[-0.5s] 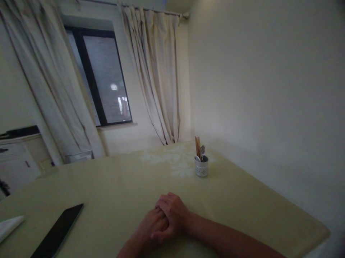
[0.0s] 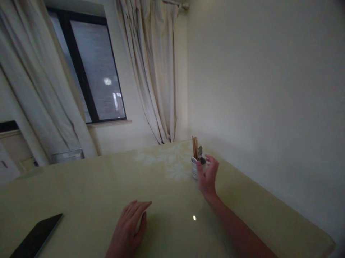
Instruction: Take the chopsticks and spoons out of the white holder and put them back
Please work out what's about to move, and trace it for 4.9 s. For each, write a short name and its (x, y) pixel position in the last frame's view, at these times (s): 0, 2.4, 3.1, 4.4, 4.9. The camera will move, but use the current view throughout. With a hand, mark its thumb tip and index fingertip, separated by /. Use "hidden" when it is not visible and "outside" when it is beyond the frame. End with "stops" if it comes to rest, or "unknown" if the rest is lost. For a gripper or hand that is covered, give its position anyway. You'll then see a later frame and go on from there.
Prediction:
white utensil holder: (197, 168) (161, 211) stops
black smartphone: (37, 237) hidden (50, 199) hidden (37, 244)
bundle of wooden chopsticks: (195, 148) (153, 183) stops
large metal spoon: (200, 156) (163, 187) stops
right hand: (196, 165)/(203, 156) (154, 226)/(158, 193) (156, 223)/(158, 193) (155, 222)/(158, 193) unknown

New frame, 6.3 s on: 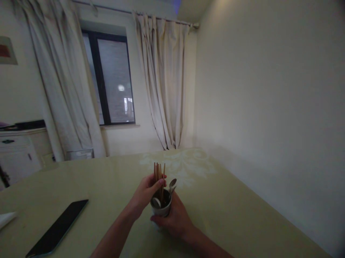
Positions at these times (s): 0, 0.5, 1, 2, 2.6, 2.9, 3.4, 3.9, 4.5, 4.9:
white utensil holder: (161, 209) (161, 207) (162, 207) (168, 217) stops
bundle of wooden chopsticks: (159, 183) (154, 182) (156, 185) (163, 189) (184, 163) (172, 167) (165, 172) (162, 178) (131, 202) (130, 212)
slim long-handled metal spoon: (169, 195) (167, 192) (167, 191) (180, 202) stops
large metal spoon: (171, 196) (171, 195) (172, 196) (180, 210) (180, 209) stops
white ceramic spoon: (156, 202) (158, 203) (164, 203) (166, 212) (174, 213) stops
left hand: (166, 179)/(165, 177) (160, 179)/(161, 177) (162, 210)/(162, 190) (162, 215)/(169, 196) (160, 213)/(165, 194) (165, 181)/(163, 165) (165, 178)/(162, 181) (164, 181)/(161, 180) (140, 198)/(139, 196) (138, 207)/(136, 198)
right hand: (153, 220)/(159, 191) (151, 225)/(159, 190) (154, 229)/(160, 192) (153, 190)/(160, 190) (188, 143)/(186, 154) (175, 148)/(172, 159) (178, 144)/(174, 146) (174, 152)/(165, 149) (172, 188)/(176, 174) (184, 190)/(177, 183)

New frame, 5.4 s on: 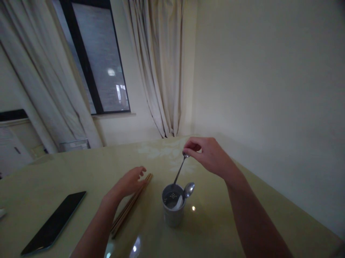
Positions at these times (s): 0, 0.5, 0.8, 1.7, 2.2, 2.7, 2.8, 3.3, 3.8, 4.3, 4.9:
slim long-handled metal spoon: (180, 171) (153, 163) (128, 185) hidden hidden (123, 193) stops
large metal spoon: (187, 194) (187, 194) (187, 194) (176, 176) (163, 162) (128, 188) (128, 190) stops
white ceramic spoon: (179, 204) (179, 204) (179, 204) (179, 204) (179, 204) (178, 202) (179, 203) (176, 197) (172, 188) (169, 169) (155, 168)
left hand: (147, 180)/(146, 173) (155, 164)/(158, 165) (130, 182)/(132, 182) (141, 193)/(143, 186) (168, 166)/(170, 167) (129, 179)/(130, 181) (127, 181)/(128, 183) (124, 186)/(124, 186) (143, 188)/(143, 185) (144, 194)/(140, 192) (161, 163)/(163, 169)
right hand: (185, 150)/(184, 153) (175, 164)/(176, 153) (178, 184)/(183, 164) (178, 164)/(180, 158) (171, 152)/(172, 152) (184, 201)/(177, 188) (184, 201)/(177, 189) (181, 199)/(173, 192) (178, 182)/(170, 179) (181, 162)/(179, 160) (165, 170)/(164, 170)

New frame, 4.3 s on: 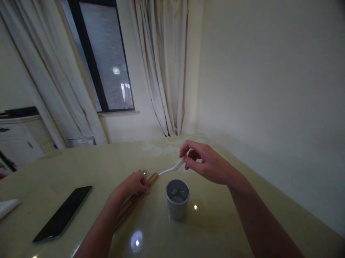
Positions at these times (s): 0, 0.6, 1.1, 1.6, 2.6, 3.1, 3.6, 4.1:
white ceramic spoon: (174, 167) (159, 165) (125, 173) (123, 182) (121, 187) (121, 187) hidden hidden
wooden chopstick: hidden hidden hidden hidden (141, 202) (166, 162) (188, 169) (184, 180)
left hand: (147, 191)/(143, 188) (164, 161)/(166, 167) (128, 169)/(128, 174) (123, 177)/(124, 178) (149, 186)/(151, 186) (171, 163)/(169, 161) (143, 187)/(146, 186) (147, 184)/(145, 185)
right hand: (185, 161)/(182, 159) (168, 168)/(168, 168) (177, 185)/(172, 181) (180, 183)/(178, 185) (177, 186)/(177, 179) (171, 150)/(174, 155) (195, 139)/(197, 144) (183, 155)/(184, 163)

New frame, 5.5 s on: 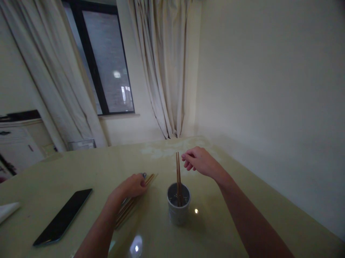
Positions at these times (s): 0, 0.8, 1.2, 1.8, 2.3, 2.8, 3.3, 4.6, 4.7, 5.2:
wooden chopstick: (137, 197) (163, 172) (177, 169) (185, 178) (181, 179) hidden hidden hidden hidden hidden
wooden chopstick: hidden hidden hidden (137, 197) (153, 175) (181, 163) (181, 180) hidden hidden hidden
wooden chopstick: hidden hidden hidden hidden hidden hidden (137, 194) (183, 172) (183, 172) (185, 178)
left hand: (144, 190)/(140, 192) (166, 165)/(165, 171) (139, 184)/(140, 185) (142, 194)/(142, 195) (158, 168)/(155, 170) (156, 171)/(154, 175) (140, 190)/(142, 190) (146, 180)/(146, 182) (140, 185)/(142, 186) (139, 188)/(141, 189)
right hand: (183, 156)/(183, 165) (177, 147)/(177, 150) (187, 145)/(185, 147) (184, 153)/(183, 158) (180, 148)/(179, 153) (192, 137)/(192, 143) (182, 156)/(184, 166) (195, 137)/(196, 141) (197, 136)/(198, 141) (186, 153)/(187, 159)

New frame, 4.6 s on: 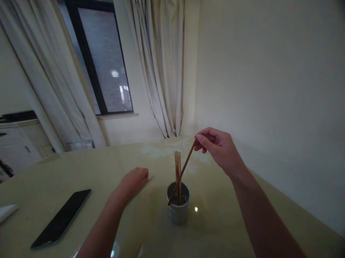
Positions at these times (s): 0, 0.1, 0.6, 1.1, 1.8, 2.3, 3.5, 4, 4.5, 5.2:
slim long-handled metal spoon: hidden hidden hidden hidden (129, 190) (129, 190) hidden (134, 189) (152, 169) (184, 169)
large metal spoon: hidden hidden hidden hidden (132, 189) (133, 190) (172, 166) (175, 182) (175, 186) (175, 186)
wooden chopstick: (137, 192) (137, 192) (137, 193) (164, 160) (187, 166) (184, 177) hidden hidden hidden hidden
left hand: (145, 179)/(146, 182) (140, 185)/(142, 185) (138, 188)/(141, 188) (166, 160)/(165, 159) (130, 184)/(129, 184) (129, 188)/(131, 186) (154, 168)/(154, 171) (133, 187)/(136, 186) (156, 168)/(154, 171) (137, 169)/(138, 169)
right hand: (195, 135)/(196, 140) (197, 135)/(198, 139) (186, 152)/(186, 158) (179, 148)/(177, 150) (192, 138)/(193, 142) (186, 149)/(185, 153) (184, 147)/(183, 150) (180, 164)/(179, 169) (168, 157)/(171, 155) (188, 149)/(185, 152)

